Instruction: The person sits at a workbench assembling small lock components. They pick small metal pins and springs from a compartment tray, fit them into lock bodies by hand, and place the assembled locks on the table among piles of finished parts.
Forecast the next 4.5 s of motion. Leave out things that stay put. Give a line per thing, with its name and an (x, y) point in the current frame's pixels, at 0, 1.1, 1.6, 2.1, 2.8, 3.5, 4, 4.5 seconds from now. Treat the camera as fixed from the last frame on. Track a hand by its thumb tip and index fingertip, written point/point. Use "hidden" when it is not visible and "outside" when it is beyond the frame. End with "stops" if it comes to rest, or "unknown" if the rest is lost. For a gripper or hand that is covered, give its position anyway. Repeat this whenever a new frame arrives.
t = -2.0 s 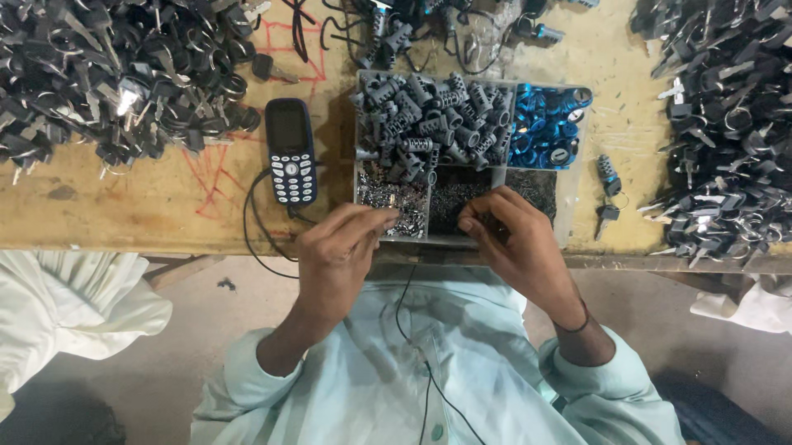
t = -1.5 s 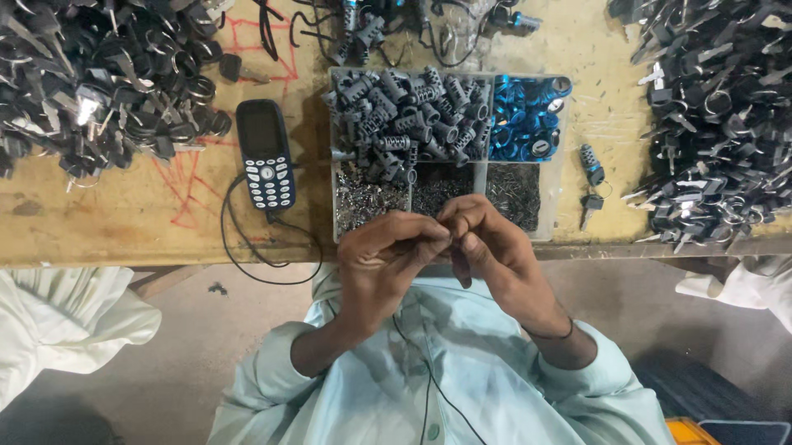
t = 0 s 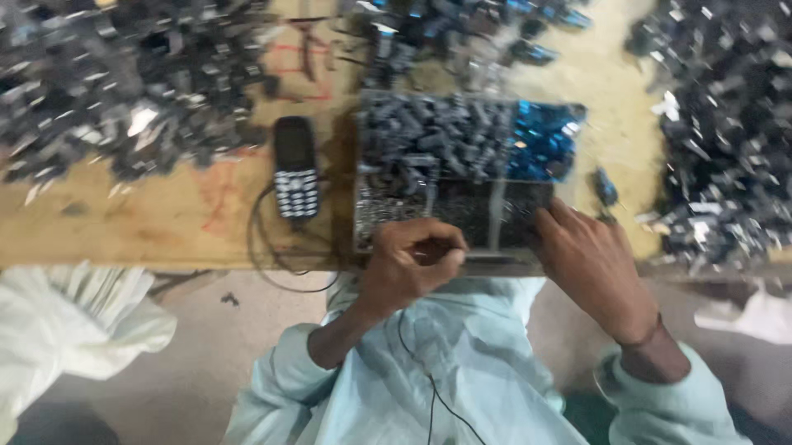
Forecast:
left hand: (459, 255)/(460, 249) (478, 258)/(482, 250) (475, 258)/(478, 252) (463, 285)/(468, 276) (466, 265)/(469, 262) (473, 247)/(470, 242) (479, 266)/(484, 256) (480, 275)/(487, 264)
right hand: (534, 241)/(545, 233) (504, 259)/(500, 252) (497, 266)/(500, 253) (485, 287)/(485, 280) (491, 262)/(492, 232) (496, 260)/(487, 241) (552, 142)/(559, 134) (509, 272)/(516, 247)

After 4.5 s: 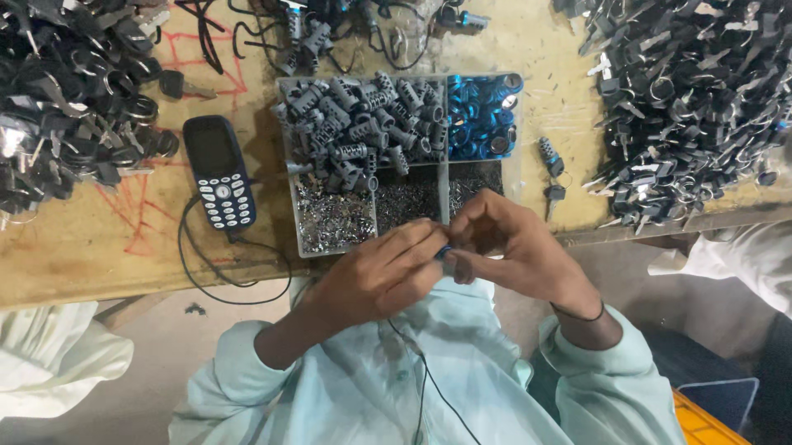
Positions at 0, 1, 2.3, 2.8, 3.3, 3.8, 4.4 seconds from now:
gray lock cylinder with blue cap and keys: (552, 161) (462, 224) hidden hidden hidden hidden hidden
left hand: (428, 270)/(432, 259) (439, 261)/(451, 241) (445, 277)/(451, 257) (437, 281)/(434, 268) (411, 279)/(414, 272) (316, 248)/(323, 243) (316, 248)/(318, 259)
right hand: (461, 260)/(465, 234) (481, 255)/(523, 237) (522, 206)/(526, 203) (456, 278)/(459, 268) (417, 169)/(425, 149) (392, 266)/(399, 243) (410, 285)/(398, 263)

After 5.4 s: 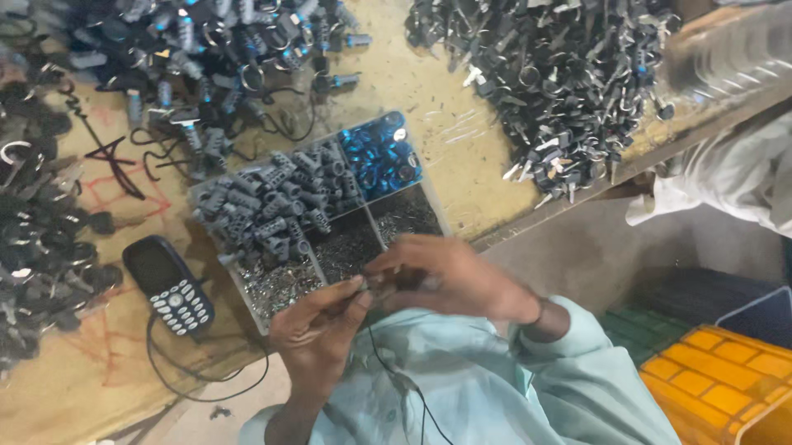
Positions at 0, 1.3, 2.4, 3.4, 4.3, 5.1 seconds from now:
gray lock cylinder: (370, 284) (385, 266) (393, 266) (388, 269) (441, 144) (441, 144)
blue lock cap: hidden hidden (400, 262) (399, 267) (449, 153) (449, 153)
black-headed keys on a ring: hidden hidden hidden (486, 215) (458, 171) (460, 169)
left hand: (361, 297)/(354, 281) (375, 284)/(372, 272) (380, 294)/(380, 276) (386, 274)/(382, 253) (316, 289)/(305, 279) (304, 291)/(289, 287)
right hand: (389, 307)/(371, 275) (411, 156)/(402, 143) (408, 262)/(408, 255) (481, 208)/(466, 201) (460, 182)/(464, 145) (353, 257)/(352, 243)

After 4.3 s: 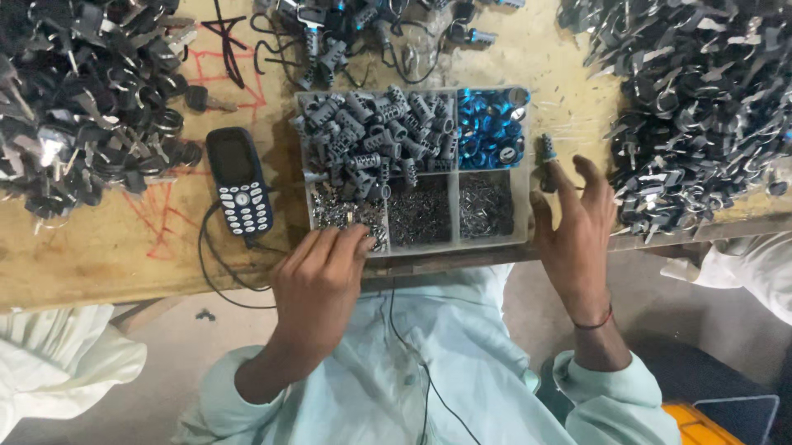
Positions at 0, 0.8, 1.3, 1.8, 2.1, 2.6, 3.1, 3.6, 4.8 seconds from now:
left hand: (374, 244)/(368, 230) (362, 241)/(350, 232) (356, 241)/(350, 234) (428, 245)/(431, 231) (433, 255)/(440, 241) (417, 241)/(417, 233) (408, 219)/(411, 202) (408, 212)/(409, 212) (434, 226)/(435, 217)
right hand: (552, 191)/(578, 156) (418, 226)/(423, 212) (447, 222)/(440, 216) (455, 239)/(443, 246) (455, 246)/(439, 251) (481, 223)/(468, 231) (494, 229)/(496, 232) (498, 231)/(499, 231) (466, 227)/(461, 228)

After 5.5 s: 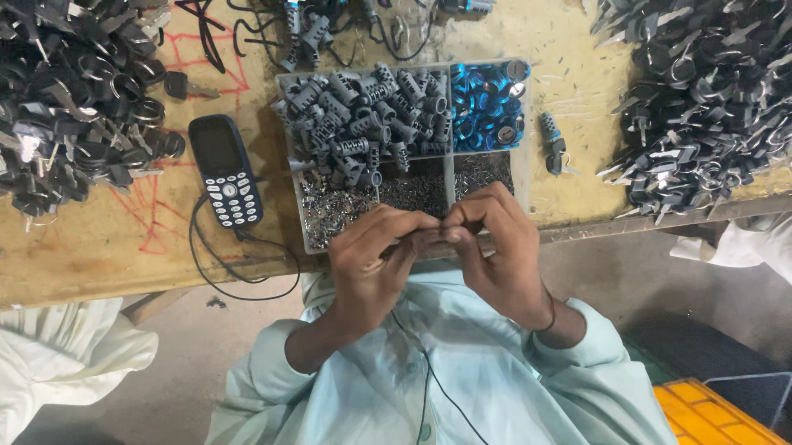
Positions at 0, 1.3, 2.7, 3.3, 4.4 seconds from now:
gray lock cylinder: (401, 157) (401, 157) (398, 159) (439, 240) (439, 277)
left hand: (433, 233)/(429, 214) (432, 239)/(439, 229) (408, 260)/(413, 255) (422, 261)/(414, 258) (428, 286)/(413, 280)
right hand: (457, 229)/(463, 225) (437, 246)/(451, 239) (398, 159)/(420, 149) (449, 238)/(428, 218) (460, 287)/(435, 260)

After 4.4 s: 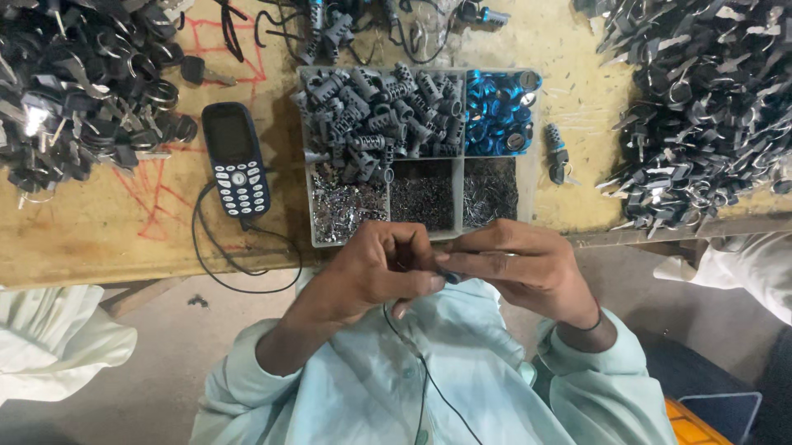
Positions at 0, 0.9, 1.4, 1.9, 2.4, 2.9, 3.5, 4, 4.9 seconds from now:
gray lock cylinder: (553, 132) (553, 132) (553, 132) (553, 132) (553, 132) (553, 132) (553, 132) (569, 120) hidden
blue lock cap: (557, 145) (557, 145) (557, 145) (557, 145) (557, 145) (557, 145) (557, 145) (560, 124) hidden
black-headed keys on a ring: (558, 166) (558, 166) (558, 166) (558, 166) (558, 166) (558, 166) (558, 166) (543, 136) (551, 212)
gray lock cylinder: (447, 274) (445, 249) (455, 236) (455, 243) (442, 257) (432, 230) (425, 232) (430, 230) (439, 237)
blue lock cap: hidden (515, 136) (523, 145) (461, 242) (453, 257) (444, 230) (437, 232) (444, 230) (451, 238)
left hand: (436, 283)/(421, 277) (438, 257)/(441, 246) (446, 254)/(458, 243) (440, 267)/(450, 253) (442, 263)/(453, 240) (435, 236)/(445, 212) (430, 238)/(441, 215) (436, 238)/(444, 215) (438, 244)/(453, 220)
right hand: (467, 285)/(446, 257) (523, 138)/(528, 133) (527, 155)/(528, 132) (476, 249)/(469, 236) (484, 242)/(486, 220) (520, 207)/(509, 192) (574, 178)/(589, 157) (541, 190)/(550, 152) (566, 198)/(568, 179)

